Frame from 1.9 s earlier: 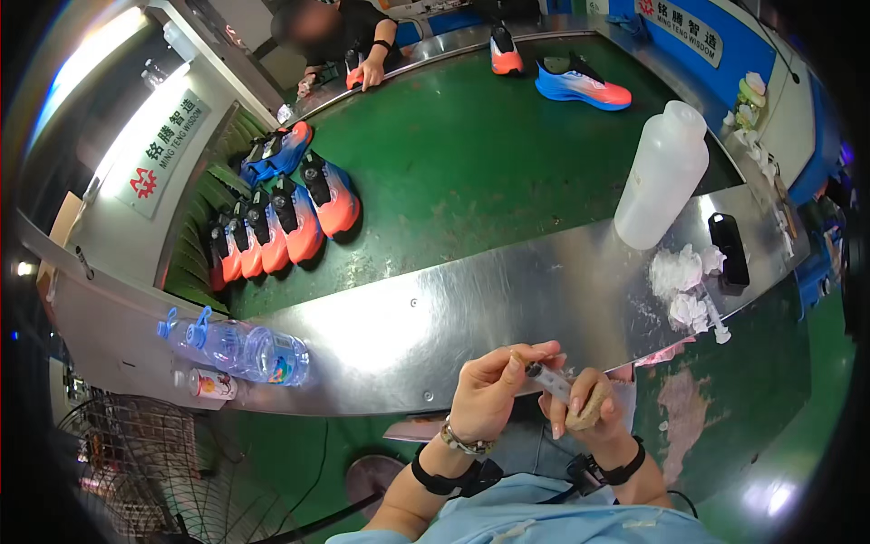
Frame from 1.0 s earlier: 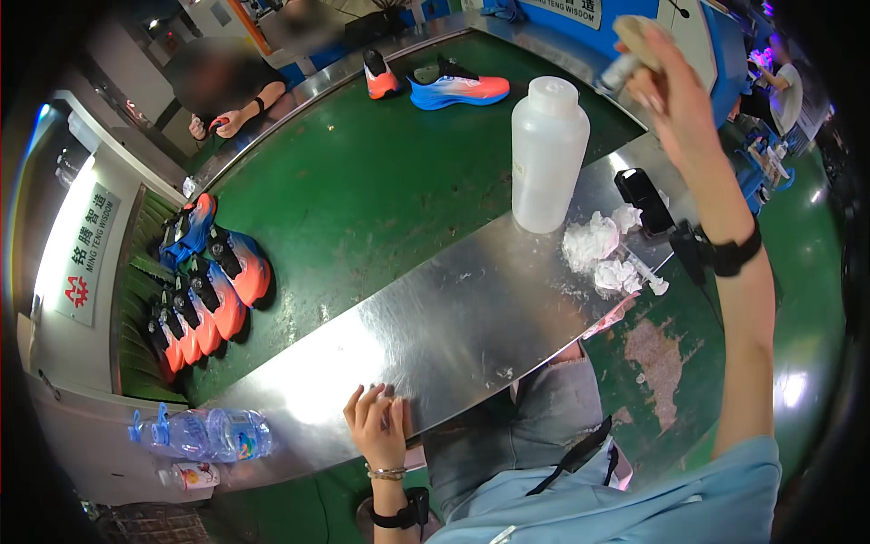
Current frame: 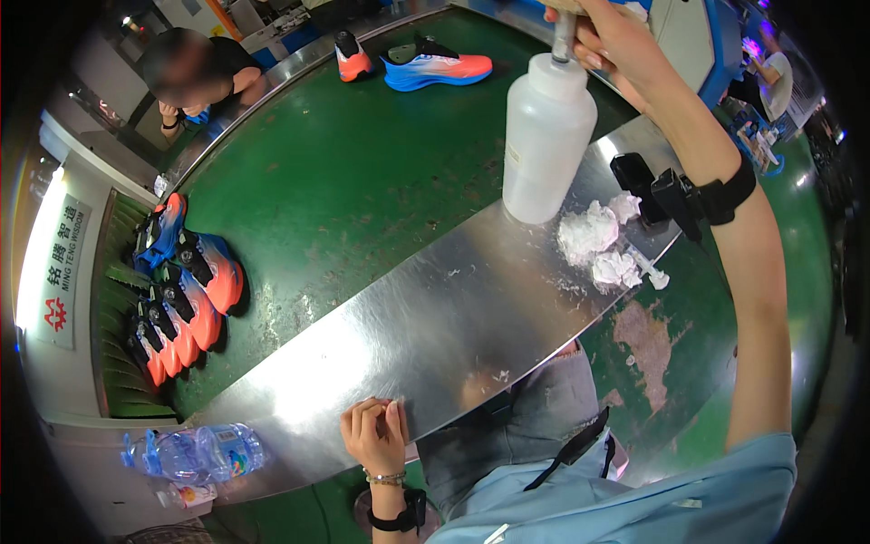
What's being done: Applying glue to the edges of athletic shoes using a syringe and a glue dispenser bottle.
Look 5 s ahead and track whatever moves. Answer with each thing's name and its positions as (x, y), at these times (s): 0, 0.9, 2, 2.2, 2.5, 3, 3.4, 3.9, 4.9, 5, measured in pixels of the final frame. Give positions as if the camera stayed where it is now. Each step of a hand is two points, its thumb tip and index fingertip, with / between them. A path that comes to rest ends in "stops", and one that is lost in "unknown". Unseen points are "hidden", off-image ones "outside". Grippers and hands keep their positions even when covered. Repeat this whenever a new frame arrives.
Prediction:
clear syringe with tape-wrapped grip: (564, 33) (552, 31) (694, 323) (673, 299) (635, 342) (606, 363) (618, 357) (620, 352) (618, 369) (618, 370)
large white plastic glue bottle: (546, 141) (543, 147) (594, 439) (581, 425) (561, 428) (547, 434) (544, 445) (551, 452) stops
left hand: (391, 406)/(384, 411) (409, 378)/(397, 382) (691, 383)/(751, 278) (659, 331)/(678, 267) (636, 354)/(634, 320) (613, 379)/(599, 349) (622, 381)/(609, 340) (627, 384)/(612, 337) (623, 392)/(620, 356) (624, 392)/(620, 356)
right hand: outside/(543, 3) (515, 104)/(539, 54) (620, 440)/(609, 363) (643, 359)/(616, 335) (617, 372)/(595, 371) (601, 385)/(576, 387) (631, 375)/(588, 375) (625, 363)/(595, 365) (623, 342)/(610, 352) (621, 344)/(609, 354)

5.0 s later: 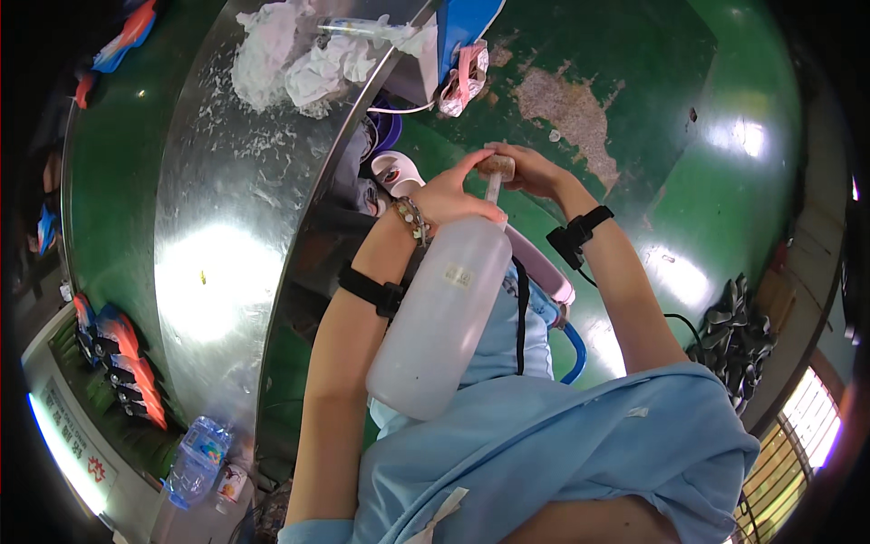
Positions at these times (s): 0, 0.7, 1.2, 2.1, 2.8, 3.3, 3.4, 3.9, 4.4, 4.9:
clear syringe with tape-wrapped grip: (495, 178) (492, 185) (478, 182) (476, 187) (477, 187) (479, 188) (479, 190) (479, 188) (480, 186) (486, 182)
large white plastic glue bottle: (442, 316) (433, 318) (425, 322) (431, 316) stops
left hand: (500, 216)/(492, 157) (497, 219)/(484, 167) (481, 215)/(467, 171) (484, 215)/(469, 177) (485, 216)/(467, 179) (485, 215)/(468, 178) (485, 215)/(468, 178) (485, 217)/(468, 175) (485, 214)/(472, 172) (489, 213)/(479, 168)
right hand: (491, 138)/(481, 156) (490, 156)/(477, 163) (480, 146)/(480, 136) (484, 152)/(487, 147) (485, 154)/(487, 151) (487, 153)/(490, 151) (487, 153)/(491, 152) (489, 150)/(492, 149) (491, 146)/(490, 144) (493, 143)/(488, 158)

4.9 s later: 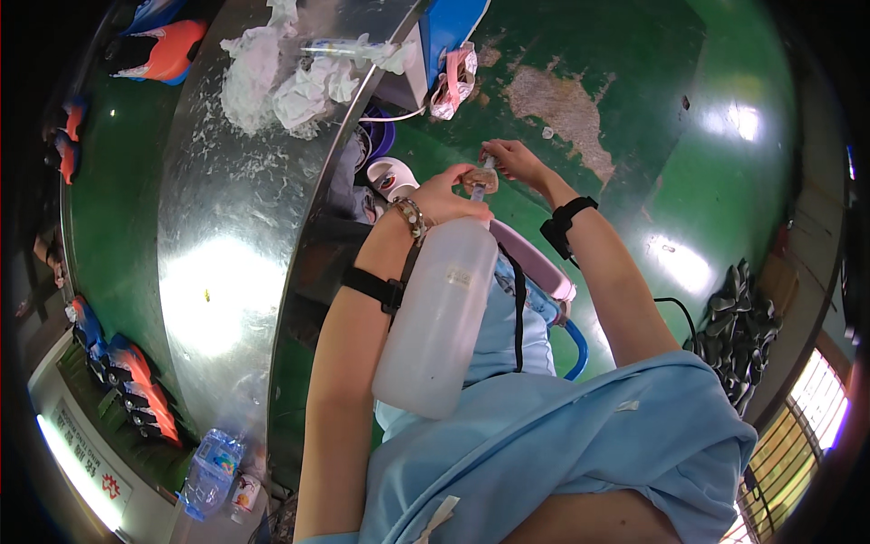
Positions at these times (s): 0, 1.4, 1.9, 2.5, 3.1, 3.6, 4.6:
clear syringe with tape-wrapped grip: (480, 185) (475, 184) (490, 167) (488, 163) (475, 163) (480, 165) (464, 190)
large white plastic glue bottle: (436, 316) (440, 307) (470, 274) (470, 276) (462, 278) (466, 283) (433, 316)
left hand: (484, 216)/(472, 172) (479, 211)/(469, 176) (499, 197)/(487, 166) (494, 195)/(481, 160) (483, 198)/(469, 162) (487, 198)/(477, 166) (450, 202)/(453, 172)
right hand: (485, 146)/(481, 161) (472, 144)/(472, 153) (488, 138)/(493, 150) (488, 132)/(493, 143) (478, 130)/(483, 141) (481, 138)/(484, 143) (463, 152)/(467, 160)

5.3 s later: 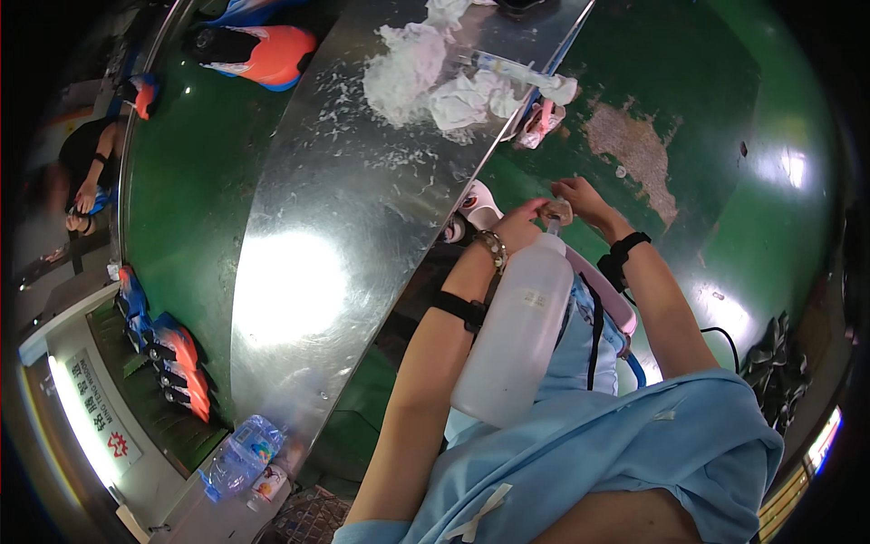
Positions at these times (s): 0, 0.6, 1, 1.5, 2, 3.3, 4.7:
clear syringe with tape-wrapped grip: (555, 219) (553, 217) (550, 218) (560, 198) (594, 217) (551, 45) (525, 42)
large white plastic glue bottle: (514, 332) (511, 330) (507, 331) (498, 332) (506, 355) (217, 114) (211, 93)
left hand: (539, 235)/(548, 200) (532, 237)/(546, 201) (535, 233)/(541, 195) (548, 202)/(546, 169) (575, 314)/(577, 150) unknown
right hand: (554, 186)/(554, 195) (556, 180)/(559, 192) (555, 182)/(556, 190) (572, 150)/(577, 165) (619, 164)/(624, 159) (603, 69)/(594, 57) (577, 61)/(571, 54)

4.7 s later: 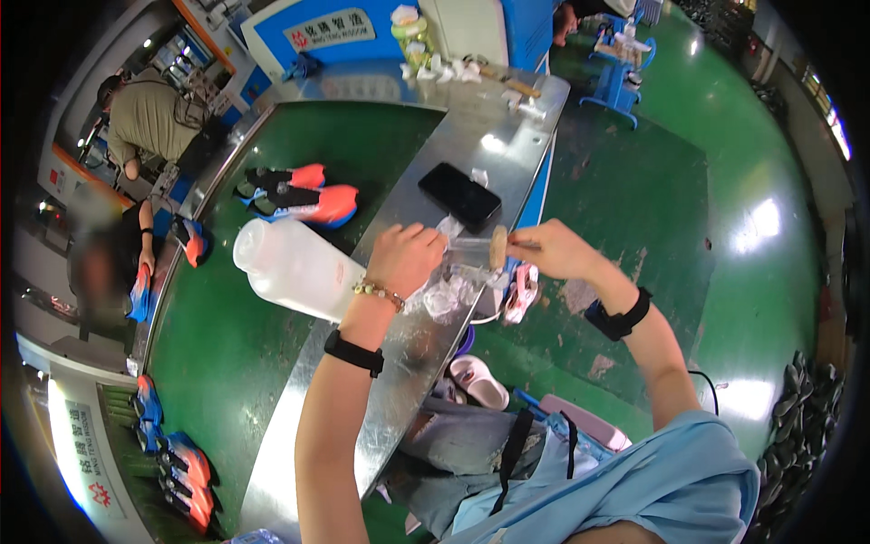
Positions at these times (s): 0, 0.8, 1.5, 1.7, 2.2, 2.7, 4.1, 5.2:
clear syringe with tape-wrapped grip: (480, 248) (367, 434) (321, 461) (315, 444) (388, 374) (407, 368) (365, 434) (358, 474)
small yellow needle tip: hidden hidden hidden hidden (304, 338) hidden (306, 445) (308, 477)
left hand: (436, 250)/(436, 244) (328, 437)/(311, 414) (286, 460)/(263, 440) (279, 439)/(266, 436) (297, 343)/(293, 330) (311, 336)/(312, 330) (293, 448)/(294, 439) (298, 484)/(315, 466)
right hand: (512, 253)/(511, 247) (405, 440)/(394, 427) (353, 464)/(349, 453) (349, 447)/(343, 435) (408, 391)/(408, 383) (429, 387)/(428, 380) (400, 447)/(389, 433) (404, 476)/(394, 468)

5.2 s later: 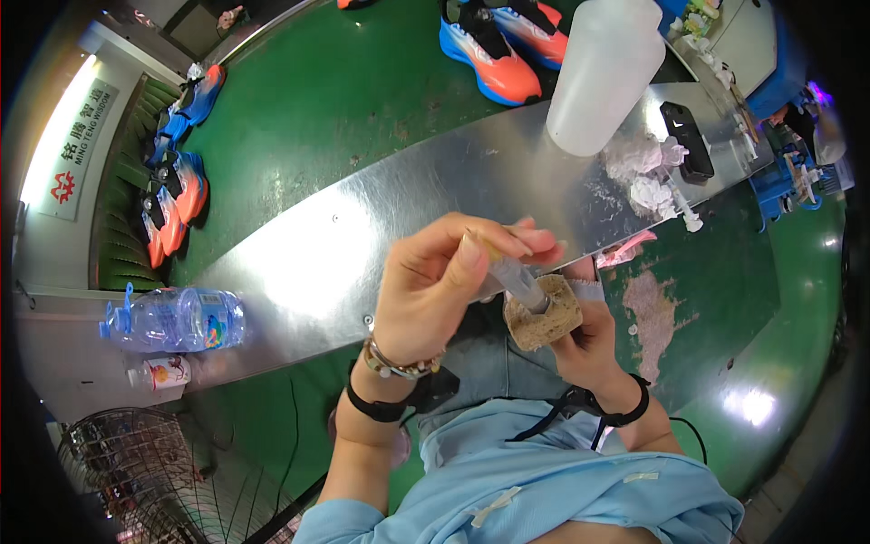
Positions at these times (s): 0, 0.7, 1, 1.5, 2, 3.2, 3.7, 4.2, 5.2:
clear syringe with tape-wrapped grip: (525, 290) (510, 248) (509, 241) (510, 232) (524, 219) (669, 235) (667, 219) (690, 232) (641, 249)
small yellow needle tip: (489, 249) (503, 218) (503, 211) (506, 207) (520, 178) hidden hidden (629, 142) (542, 206)
coral and blue athletic shoe: (489, 57) (489, 57) (489, 57) (489, 57) (489, 57) (464, 32) (378, 330) (403, 263) (465, 182)
left hand: (488, 247)/(516, 240) (519, 250)/(526, 203) (514, 237)/(521, 185) (513, 234)/(522, 194) (542, 208)/(544, 169) (448, 40)/(459, 58) (320, 396)/(325, 380) (371, 234)/(332, 165) (490, 252)/(437, 95)
right hand: (537, 326)/(526, 310) (498, 293)/(472, 301) (498, 288)/(479, 301) (496, 285)/(472, 295) (502, 295)/(480, 293) (667, 270)/(667, 208) (690, 258)/(667, 184) (751, 306)/(717, 205) (796, 334)/(736, 365)

